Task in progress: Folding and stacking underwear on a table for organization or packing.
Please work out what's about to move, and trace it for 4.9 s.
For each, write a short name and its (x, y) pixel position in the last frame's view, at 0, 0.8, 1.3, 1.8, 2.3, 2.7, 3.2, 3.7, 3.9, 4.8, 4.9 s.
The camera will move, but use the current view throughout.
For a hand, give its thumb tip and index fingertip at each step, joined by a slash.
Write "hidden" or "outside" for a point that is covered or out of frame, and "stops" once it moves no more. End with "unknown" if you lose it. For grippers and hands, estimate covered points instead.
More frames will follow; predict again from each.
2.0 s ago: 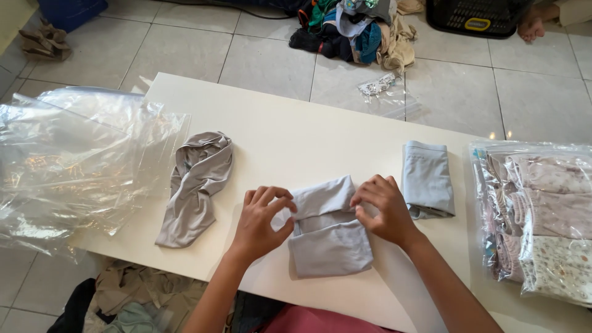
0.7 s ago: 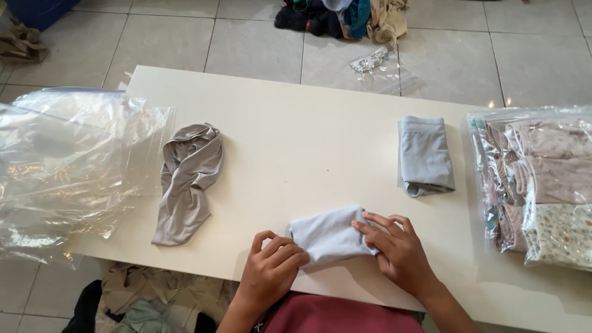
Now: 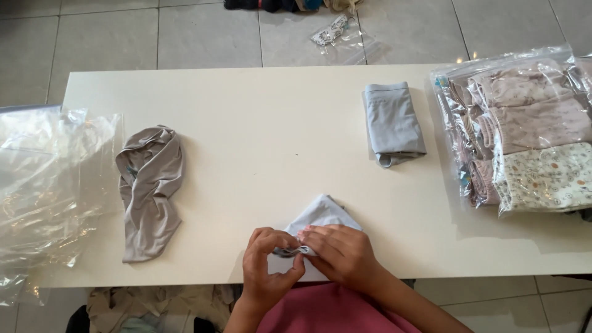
light blue-gray underwear: (321, 227) (333, 187) (332, 134) (346, 119) (360, 124) stops
beige underwear with flower tag: (151, 191) (151, 191) (151, 191) (151, 191) (151, 178) (250, 206) (269, 197) (266, 201) (262, 201) (267, 197) (281, 197)
left hand: (301, 252)/(285, 245) (311, 231)/(289, 193) (305, 227)/(292, 193) (300, 222)/(286, 193) (166, 211)/(152, 210) (236, 205)/(223, 192) (209, 212)/(190, 207) (186, 214)/(193, 213) (191, 215)/(180, 210) (259, 214)/(252, 208) (256, 215)/(249, 206)
right hand: (303, 251)/(300, 237) (343, 158)/(346, 169) (334, 119)/(333, 94) (326, 134)/(331, 101) (313, 148)/(311, 116) (279, 196)/(259, 175) (291, 151)/(286, 150) (301, 137)/(291, 135) (297, 142)/(287, 135) (291, 187)/(291, 192) (311, 162)/(308, 164)

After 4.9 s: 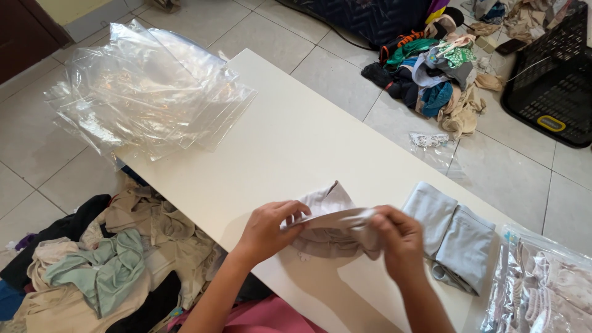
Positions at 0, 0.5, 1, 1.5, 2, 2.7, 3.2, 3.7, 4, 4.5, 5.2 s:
beige underwear with flower tag: (333, 226) (355, 213) (340, 216) (338, 161) (321, 197) (311, 203) (304, 209) (308, 215) (311, 218) (313, 215) (313, 206)
left hand: (304, 225)/(305, 214) (263, 200)/(264, 197) (248, 174)/(253, 173) (255, 172)/(258, 162) (245, 226)/(251, 219) (245, 223)/(240, 197) (243, 223)/(256, 209) (244, 224)/(259, 207) (249, 211)/(255, 203) (273, 228)/(279, 194) (251, 227)/(264, 224)
right hand: (375, 218)/(371, 218) (473, 197)/(469, 196) (450, 213)/(442, 212) (440, 208)/(436, 200) (389, 261)/(384, 252) (339, 166)/(339, 157) (323, 205)/(325, 203) (311, 238)/(318, 231) (374, 235)/(377, 237) (334, 237)/(357, 210) (290, 258)/(290, 257)

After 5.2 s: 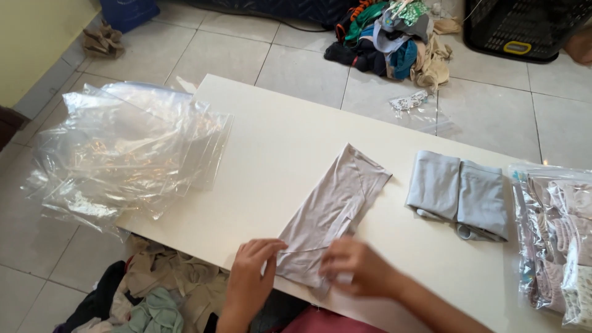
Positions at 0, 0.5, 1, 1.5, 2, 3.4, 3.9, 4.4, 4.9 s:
beige underwear with flower tag: (331, 217) (336, 205) (341, 204) (342, 200) (333, 231) (333, 236) (335, 235) (335, 247) (334, 238)
left hand: (276, 254)/(288, 247) (278, 221)/(292, 204) (297, 213)/(290, 184) (295, 225)/(297, 223) (306, 287)/(305, 288) (308, 200)/(310, 193) (308, 185)/(308, 183) (304, 248)/(310, 244) (309, 256)/(312, 258)
right hand: (324, 273)/(324, 271) (350, 244)/(350, 242) (359, 234)/(366, 226) (335, 254)/(335, 244) (361, 286)/(358, 283) (359, 220)/(355, 214) (358, 186)/(358, 182) (373, 252)/(369, 246) (362, 256)/(363, 257)

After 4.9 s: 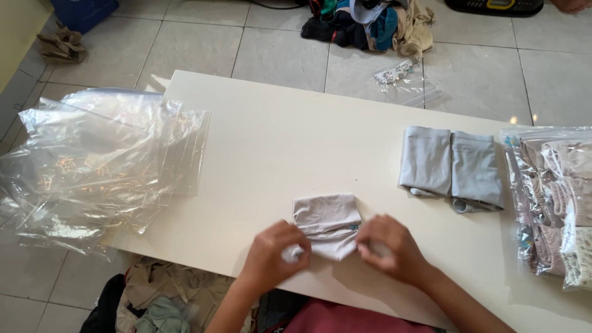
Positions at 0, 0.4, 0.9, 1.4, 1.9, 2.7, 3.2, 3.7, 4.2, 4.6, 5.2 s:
beige underwear with flower tag: (327, 227) (323, 210) (326, 206) (321, 205) (320, 203) (320, 203) (319, 206) (323, 209) stops
left hand: (304, 249)/(307, 250) (303, 202)/(303, 190) (327, 230)/(329, 215) (318, 227)/(317, 228) (319, 225)/(319, 226) (319, 224)/(316, 228) (317, 227)/(316, 228) (318, 228)/(316, 230) stops
right hand: (357, 242)/(359, 243) (352, 195)/(350, 181) (368, 217)/(369, 220) (348, 219)/(352, 219) (352, 219)/(352, 220) (342, 220)/(350, 218) (343, 227)/(350, 226) (351, 227)/(357, 215) (367, 223)/(367, 223) (350, 226)/(350, 224) (357, 224)/(359, 230)

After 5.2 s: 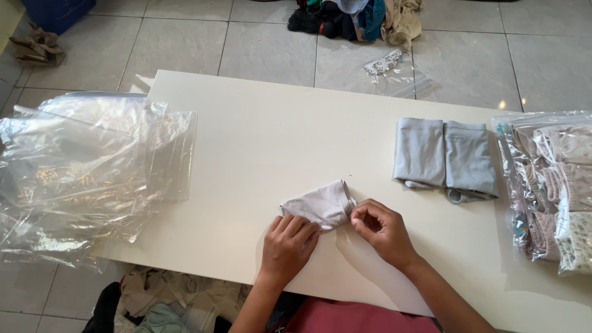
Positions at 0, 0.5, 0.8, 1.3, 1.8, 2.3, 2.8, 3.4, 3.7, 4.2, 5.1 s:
left hand: (317, 226)/(314, 231) (319, 228)/(315, 232) (318, 228)/(315, 232) (303, 217)/(301, 212) (295, 209)/(291, 202) (335, 209)/(333, 196) (328, 206)/(321, 188) (333, 216)/(320, 195) (331, 215)/(319, 196) (332, 216)/(329, 195) (338, 230)/(332, 194)
right hand: (355, 219)/(356, 225) (345, 208)/(347, 208) (344, 203)/(342, 203) (341, 186)/(341, 178) (344, 186)/(342, 177) (368, 208)/(362, 208) (344, 200)/(343, 197) (356, 197)/(358, 201) (350, 208)/(350, 209) (349, 204)/(355, 211) (344, 226)/(339, 190)

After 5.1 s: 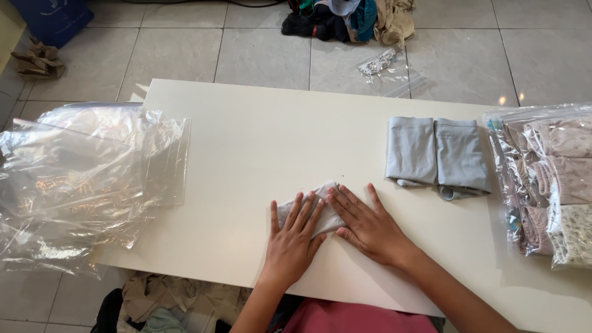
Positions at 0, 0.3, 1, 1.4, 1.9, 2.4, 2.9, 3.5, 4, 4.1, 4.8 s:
beige underwear with flower tag: (311, 211) (309, 212) (319, 198) (356, 153) stops
clear plastic zip bag: hidden hidden hidden hidden hidden (77, 189) outside (262, 256) (252, 244) (260, 238) (271, 234)
left hand: (328, 235)/(321, 199) (279, 227)/(261, 198) (264, 228)/(242, 205) (264, 228)/(242, 206) (147, 204)/(121, 181) (81, 204)/(77, 203) (130, 308)/(154, 272) (179, 240)/(183, 233) (205, 269)/(161, 258) (200, 263)/(140, 255) (243, 164)/(242, 150)
right hand: (335, 231)/(328, 196) (331, 212)/(327, 200) (303, 206)/(321, 167) (332, 162)/(338, 123) (346, 208)/(341, 171) (345, 207)/(338, 177) (299, 243)/(285, 214) (328, 202)/(330, 194) (300, 194)/(290, 184) (298, 204)/(284, 194) (303, 202)/(285, 201)

